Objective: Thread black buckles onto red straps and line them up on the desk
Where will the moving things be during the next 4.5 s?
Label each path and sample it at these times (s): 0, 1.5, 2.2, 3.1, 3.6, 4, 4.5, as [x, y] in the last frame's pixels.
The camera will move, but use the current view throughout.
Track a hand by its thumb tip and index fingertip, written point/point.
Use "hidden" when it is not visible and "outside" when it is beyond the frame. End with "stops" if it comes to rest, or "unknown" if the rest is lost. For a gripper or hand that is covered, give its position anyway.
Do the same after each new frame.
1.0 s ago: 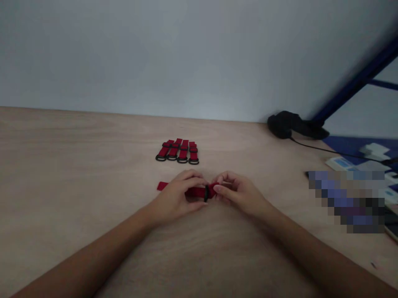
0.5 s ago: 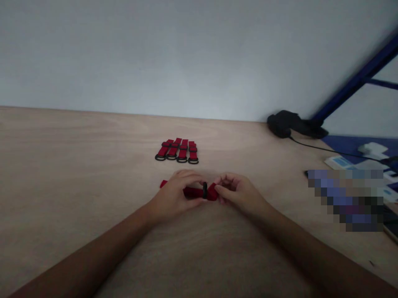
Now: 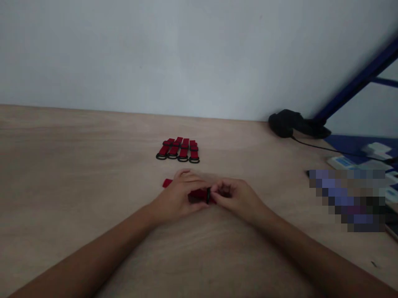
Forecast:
red strap with black buckle: [199, 195] [202, 182] [205, 186] [208, 188] stops
left hand: [209, 207]/[213, 192] [207, 192]/[213, 182] [198, 185]/[198, 180] [196, 190]/[197, 186] [208, 198]/[210, 195] [208, 198]/[212, 189] [201, 193]/[206, 192]
right hand: [211, 195]/[212, 197] [215, 194]/[204, 190] [219, 190]/[211, 187] [225, 190]/[218, 184] [218, 195]/[211, 188] [217, 194]/[210, 187] [220, 195]/[214, 189]

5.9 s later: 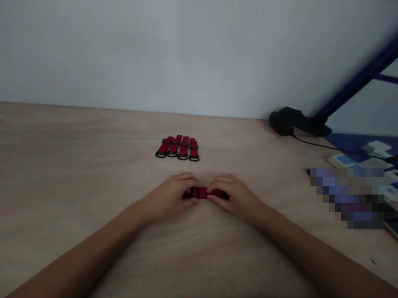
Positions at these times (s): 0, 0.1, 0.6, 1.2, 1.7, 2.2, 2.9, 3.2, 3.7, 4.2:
red strap with black buckle: [203, 193] [204, 193] [205, 197] [202, 192] [207, 198] [209, 200] [208, 193] stops
left hand: [199, 199]/[204, 192] [200, 199]/[207, 192] [199, 202]/[200, 192] [200, 198]/[204, 199] [205, 204]/[207, 198] [209, 207]/[209, 200] [209, 200]/[205, 189] [208, 203]/[210, 191] [209, 200]/[205, 189] [210, 198]/[205, 198]
right hand: [209, 197]/[205, 194] [208, 197]/[204, 191] [211, 192]/[212, 194] [212, 190]/[213, 193] [213, 195]/[213, 198] [213, 197]/[212, 199] [215, 195]/[213, 191] [215, 199]/[215, 195] [214, 194]/[214, 191] [216, 190]/[214, 183]

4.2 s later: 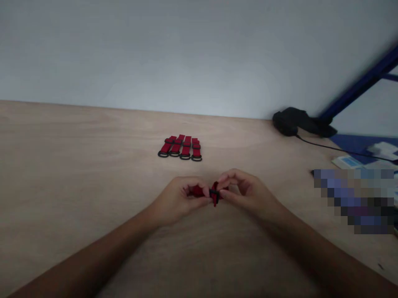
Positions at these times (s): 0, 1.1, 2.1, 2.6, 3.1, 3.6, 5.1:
left hand: [214, 199]/[208, 199] [209, 186]/[208, 194] [211, 193]/[214, 189] [210, 189]/[210, 185] [210, 191]/[209, 186] [211, 192]/[210, 186] [213, 196]/[216, 196]
right hand: [219, 191]/[218, 184] [213, 195]/[211, 186] [219, 193]/[228, 198] [218, 189]/[221, 195] [216, 190]/[216, 189] [217, 189]/[219, 192] [220, 195]/[219, 201]

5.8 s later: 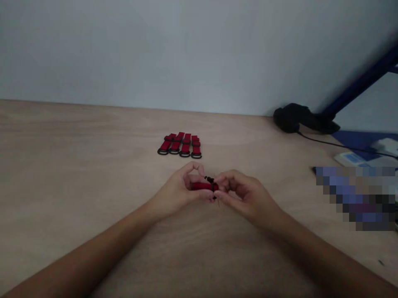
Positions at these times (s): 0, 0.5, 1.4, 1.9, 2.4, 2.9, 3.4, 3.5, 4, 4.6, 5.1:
red strap with black buckle: [207, 186] [211, 194] [214, 188] [212, 191] [210, 193] [212, 188] [215, 187] [215, 187] [217, 188] [209, 187] [213, 193]
left hand: [215, 195]/[209, 183] [209, 195]/[210, 196] [202, 184]/[200, 187] [202, 187]/[199, 193] [201, 199]/[203, 189] [199, 191]/[199, 188] [197, 186]/[196, 194] [195, 183]/[195, 191] [204, 183]/[198, 172] [199, 187]/[198, 177] [206, 192]/[211, 186]
right hand: [216, 195]/[214, 184] [211, 204]/[204, 189] [212, 196]/[205, 181] [213, 199]/[207, 188] [215, 198]/[207, 185] [216, 194]/[209, 179] [216, 196]/[209, 183] [217, 196]/[209, 182] [214, 201]/[208, 181] [215, 193]/[213, 186] [215, 207]/[208, 184]

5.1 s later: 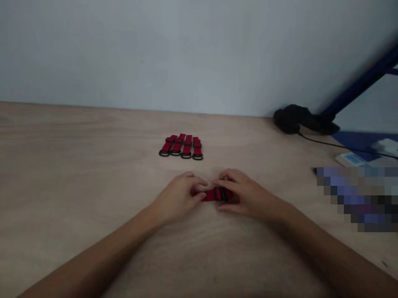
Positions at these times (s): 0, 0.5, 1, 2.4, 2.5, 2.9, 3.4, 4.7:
red strap with black buckle: [215, 195] [212, 191] [215, 193] [212, 201] [211, 198] [212, 195] [208, 187] [216, 151]
left hand: [207, 194]/[213, 187] [207, 200]/[215, 187] [217, 202]/[221, 187] [212, 211]/[216, 196] [211, 208]/[212, 195] [206, 198]/[211, 190] [195, 190]/[201, 188] [174, 162]/[177, 156]
right hand: [217, 209]/[209, 186] [221, 200]/[218, 191] [224, 199]/[219, 193] [218, 199]/[225, 198] [218, 198]/[222, 198] [222, 196]/[216, 189] [219, 204]/[212, 198] [216, 162]/[211, 153]

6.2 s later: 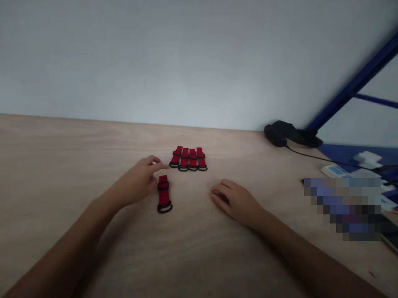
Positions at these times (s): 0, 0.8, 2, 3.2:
red strap with black buckle: [164, 195] [196, 199] [198, 205] [196, 208]
left hand: [157, 177]/[169, 169] [192, 208]/[193, 201] [200, 213]/[211, 205] [198, 218]/[209, 212]
right hand: [214, 196]/[212, 194] [206, 205]/[202, 197] [206, 206]/[205, 207] [205, 209]/[209, 211]

